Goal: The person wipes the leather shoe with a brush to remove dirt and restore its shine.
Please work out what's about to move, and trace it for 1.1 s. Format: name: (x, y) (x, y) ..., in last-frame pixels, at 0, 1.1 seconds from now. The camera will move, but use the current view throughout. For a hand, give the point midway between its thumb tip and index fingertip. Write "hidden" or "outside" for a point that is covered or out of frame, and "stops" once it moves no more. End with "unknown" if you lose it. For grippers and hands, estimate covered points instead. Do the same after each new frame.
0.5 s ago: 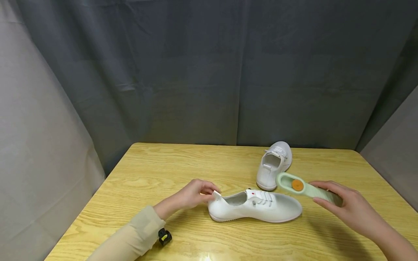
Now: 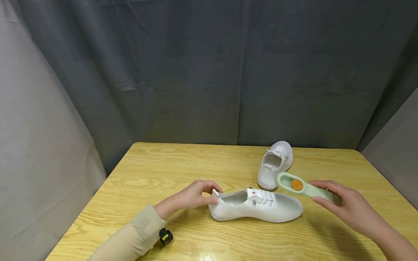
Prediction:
light green shoe brush: (308, 189) (318, 184)
right hand: (313, 190) (324, 185)

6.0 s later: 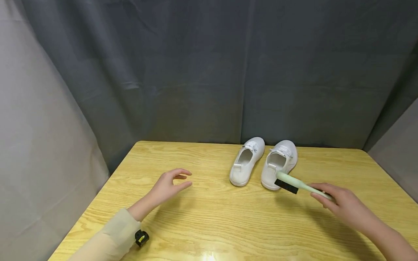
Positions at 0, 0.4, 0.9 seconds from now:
light green shoe brush: (303, 187) (290, 193) (278, 202)
left hand: (199, 177) (190, 183) (183, 188)
right hand: (312, 188) (300, 196) (286, 200)

